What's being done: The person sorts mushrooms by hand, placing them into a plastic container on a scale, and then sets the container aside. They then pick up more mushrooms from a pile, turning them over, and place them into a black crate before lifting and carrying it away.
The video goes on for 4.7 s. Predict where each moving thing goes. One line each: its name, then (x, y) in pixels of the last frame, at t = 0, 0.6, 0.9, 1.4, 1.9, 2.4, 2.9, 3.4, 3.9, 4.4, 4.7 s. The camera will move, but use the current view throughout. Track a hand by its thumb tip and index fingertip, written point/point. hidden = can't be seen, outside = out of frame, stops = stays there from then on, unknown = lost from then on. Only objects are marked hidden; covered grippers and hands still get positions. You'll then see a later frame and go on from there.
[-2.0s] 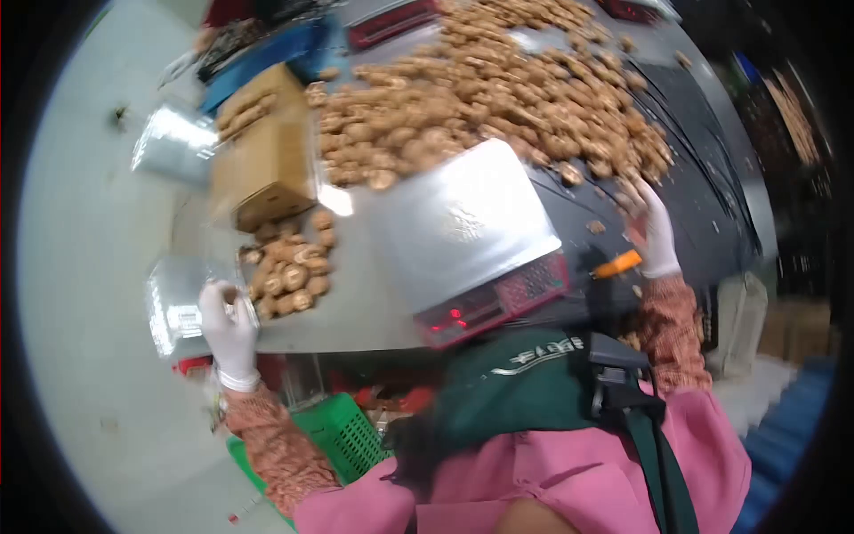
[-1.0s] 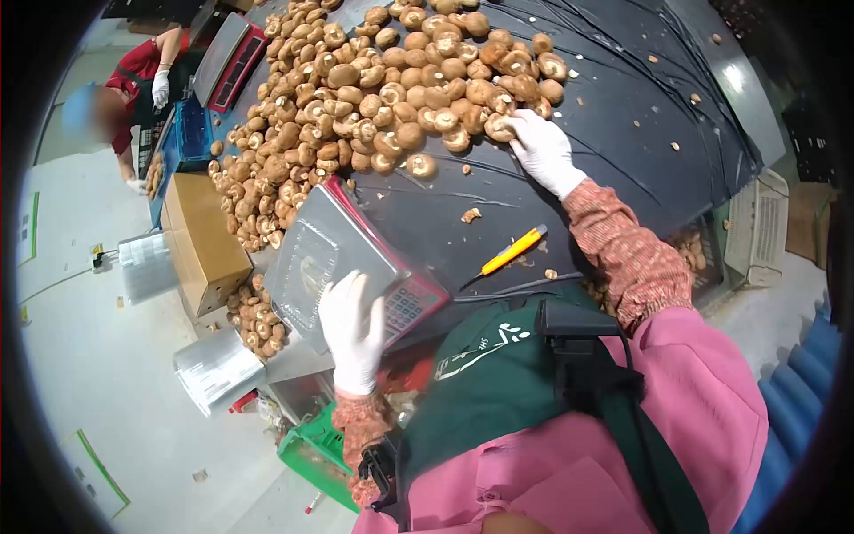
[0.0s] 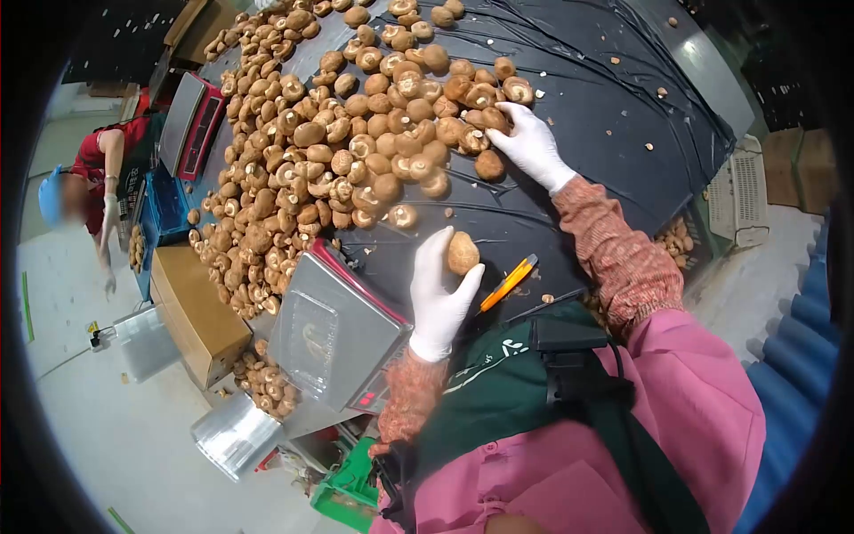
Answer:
round tan mushroom: (462, 252) (291, 357) (310, 358) (313, 346) (322, 340) (324, 330) stops
brown mushroom: hidden (519, 116) (524, 113) (500, 139) (465, 212) hidden hidden hidden hidden hidden hidden
smooth brown mushroom: hidden hidden hidden hidden hidden hidden (462, 124) (433, 194) (418, 214) (407, 229) (365, 277)
cracked golden-brown mushroom: hidden hidden hidden hidden (473, 100) (473, 100) (473, 100) (473, 100) (468, 114) (448, 144) (405, 163)
left hand: (473, 267)/(449, 228) (306, 355)/(275, 354) (321, 357)/(294, 355) (328, 350)/(297, 343) (339, 344)/(306, 333) (338, 333)/(306, 322) (330, 320)/(305, 302) (448, 215)/(406, 173) (432, 234)/(400, 192) (425, 254)/(384, 207) (381, 298)/(344, 259)
right hand: (489, 131)/(501, 102) (540, 136)/(552, 126) (523, 112)/(521, 107) (533, 151)/(492, 122) (490, 225)/(467, 192) (500, 152)/(504, 139) (479, 119)/(467, 122) (484, 108)/(488, 85) (481, 129)/(479, 99) (471, 160)/(460, 122) (420, 171)/(416, 159)

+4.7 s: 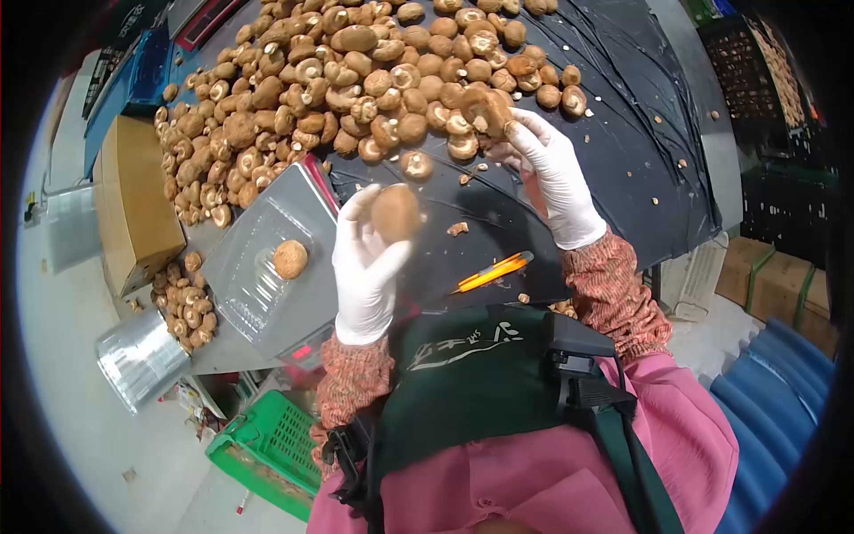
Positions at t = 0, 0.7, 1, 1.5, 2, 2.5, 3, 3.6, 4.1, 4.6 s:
smooth brown mushroom: (395, 212) (275, 296) (256, 303) (249, 279) hidden hidden hidden hidden hidden hidden
cracked golden-brown mushroom: (487, 111) (274, 244) (261, 244) (282, 249) stops
speckled brown mushroom: hidden hidden hidden hidden hidden (445, 88) (453, 143) (449, 169) (450, 176) (458, 186)
oval tan mushroom: hidden hidden hidden hidden hidden hidden hidden (498, 103) (531, 105) (568, 171)
left hand: (408, 243)/(373, 182) (291, 303)/(245, 299) (268, 309)/(226, 305) (265, 295)/(232, 282) (303, 263)/(265, 227) (302, 272)/(255, 244) (452, 160)/(438, 127) (453, 186)/(434, 149) (455, 194)/(436, 154) (462, 207)/(442, 163)
right hand: (511, 125)/(493, 113) (291, 257)/(276, 226) (277, 241)/(260, 236) (301, 259)/(284, 229) (598, 290)/(596, 269) (447, 96)/(454, 85) (472, 162)/(471, 141) (494, 113)/(510, 94) (549, 107)/(524, 94) (611, 162)/(527, 87)

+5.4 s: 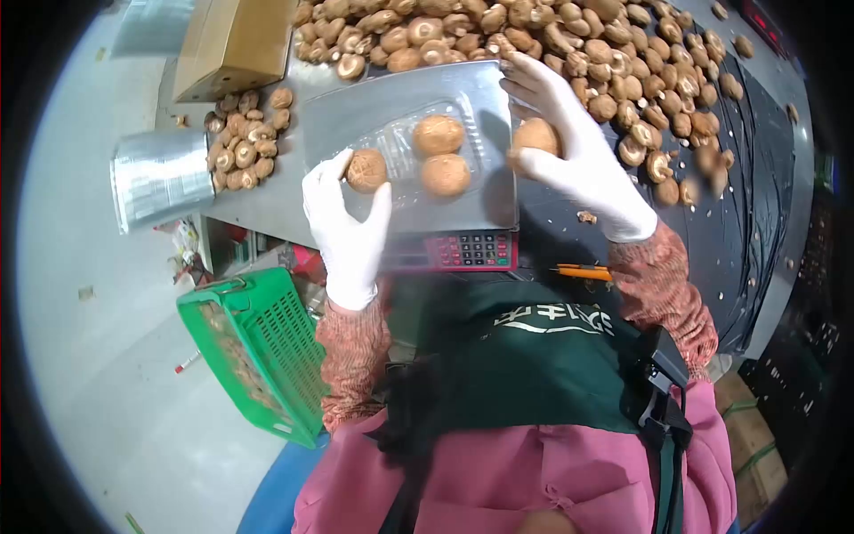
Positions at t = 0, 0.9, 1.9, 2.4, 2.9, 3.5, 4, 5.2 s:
oval tan mushroom: (535, 140) (403, 140) stops
small tan mushroom: hidden hidden (659, 135) (587, 173) (583, 187) (381, 198) stops
dark brown mushroom: hidden hidden hidden (657, 138) (681, 142) (559, 116) (646, 269) hidden
brown mushroom: hidden hidden hidden hidden hidden hidden (627, 148) (611, 198)
left hand: (383, 190)/(349, 154) (378, 193)/(347, 147) (465, 161)/(460, 114) (576, 188)/(593, 155) (573, 207)/(584, 167) (386, 215)/(363, 189) (371, 211)/(345, 184) (602, 230)/(597, 165)
right hand: (520, 156)/(515, 61) (673, 142)/(664, 128) (675, 149)/(663, 134) (649, 144)/(670, 143) (701, 168)/(684, 121) (592, 136)/(552, 93) (646, 284)/(647, 258) (645, 190)/(625, 179)

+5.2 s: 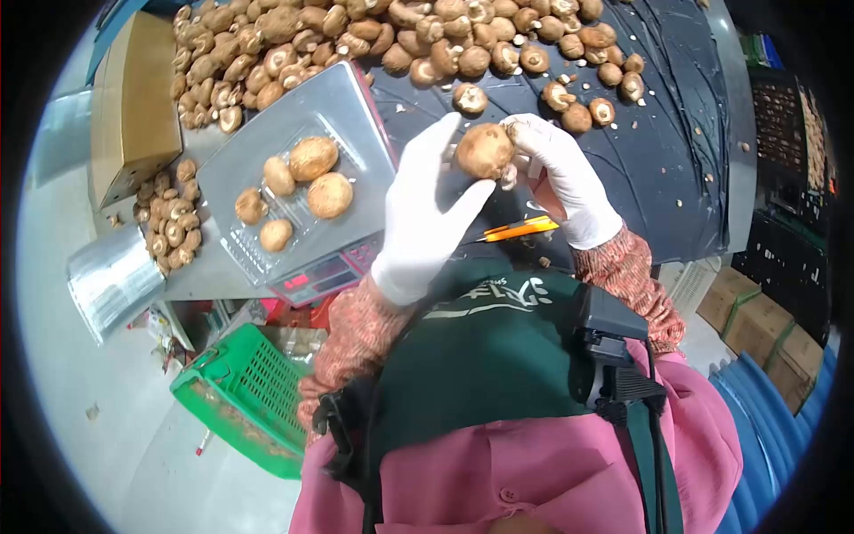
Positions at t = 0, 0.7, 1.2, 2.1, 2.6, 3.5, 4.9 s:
brown mushroom: (484, 151) (510, 189) hidden hidden hidden hidden hidden
brown mushroom with white stem: hidden hidden hidden (619, 72) (579, 47) (487, 136) hidden
left hand: (487, 188)/(454, 123) (474, 217)/(463, 152) (479, 200)/(486, 143) (495, 196)/(494, 145) (495, 195)/(492, 146) (503, 162)/(471, 91) (520, 201)/(521, 150)
right hand: (520, 126)/(498, 124) (528, 194)/(521, 168) (581, 146)/(602, 101) (629, 209)/(634, 186) (576, 51)/(574, 60) (513, 134)/(491, 146) outside

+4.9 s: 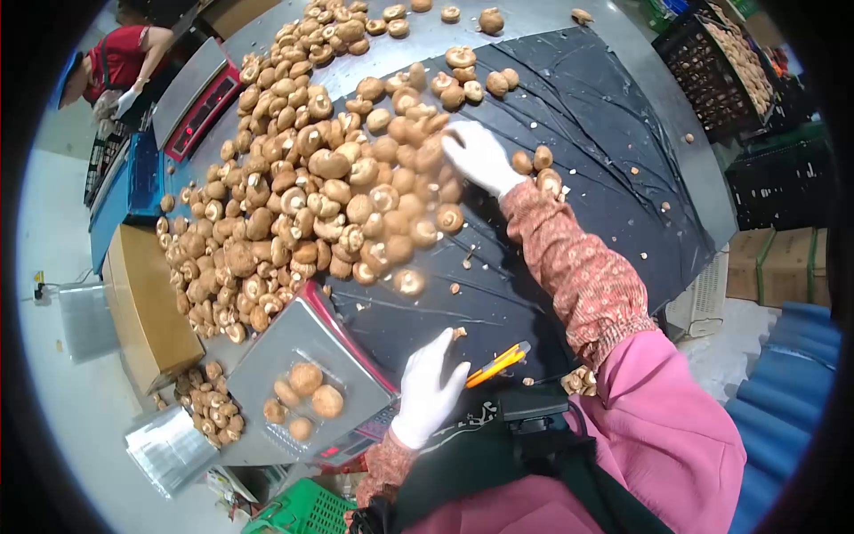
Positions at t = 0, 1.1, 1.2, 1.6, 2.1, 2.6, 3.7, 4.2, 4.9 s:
tan mushroom: hidden (494, 163) (485, 204) (506, 301) (501, 355) (497, 334) (396, 408) (369, 433) (433, 371)
large brown mushroom: hidden (516, 139) (505, 177) (513, 258) (524, 341) hidden hidden hidden hidden
brown mushroom with thick stem: hidden hidden hidden (548, 189) (548, 189) (548, 189) (469, 239) (589, 360) hidden
small brown mushroom: hidden hidden hidden (521, 188) (521, 188) (521, 188) (521, 188) (521, 188) (542, 210)
left hand: (463, 369)/(448, 331) (485, 318)/(482, 285) (482, 304)/(477, 272) (510, 330)/(489, 290) (464, 318)/(506, 307) (485, 318)/(499, 299) (391, 422)/(389, 370) (354, 452)/(371, 396) (424, 379)/(436, 340)
right hand: (444, 144)/(445, 133) (546, 144)/(504, 133) (533, 182)/(489, 167) (549, 248)/(502, 250) (529, 359)/(513, 316) (561, 212)/(566, 182) (511, 227)/(451, 241) (599, 371)/(596, 344) (550, 219)/(538, 208)

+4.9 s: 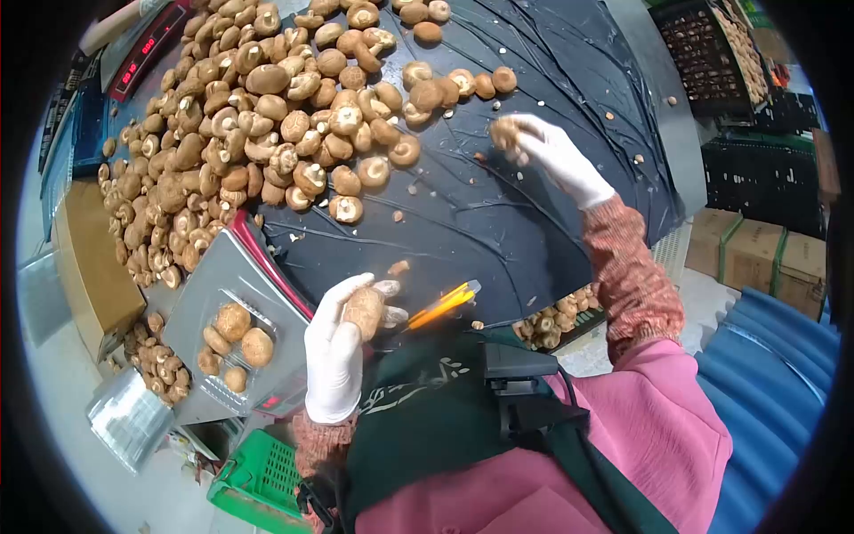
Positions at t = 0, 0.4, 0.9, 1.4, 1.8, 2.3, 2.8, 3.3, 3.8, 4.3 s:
tan mushroom: (363, 312) (381, 289) (401, 275) (447, 310) (432, 308) (432, 314) (395, 348) (401, 336) (401, 337) hidden
round brown mushroom: (503, 80) (503, 80) (541, 96) (455, 260) (409, 291) (409, 297) (371, 331) (382, 320) (380, 315) (298, 377)
pair of brown mushrooms: (472, 84) (472, 84) (472, 84) (472, 84) (453, 88) (486, 100) (555, 283) hidden hidden hidden
brown mushroom with white stem: hidden hidden hidden hidden hidden hidden (422, 109) (424, 96) (445, 114) (208, 363)
left hand: (348, 323)/(368, 274) (370, 294)/(384, 256) (392, 276)/(407, 246) (407, 284)/(452, 257) (394, 267)/(443, 262) (390, 269)/(440, 265) (341, 313)/(399, 297) (359, 302)/(405, 285) (334, 286)/(400, 289) (303, 399)/(293, 356)
right hand: (513, 144)/(499, 132) (524, 109)/(518, 75) (576, 99)/(533, 75) (481, 278)/(443, 234) (471, 96)/(456, 69) (511, 94)/(479, 90) (567, 291)/(558, 280) (423, 97)/(450, 83) (500, 101)/(459, 96) (313, 257)/(278, 197)

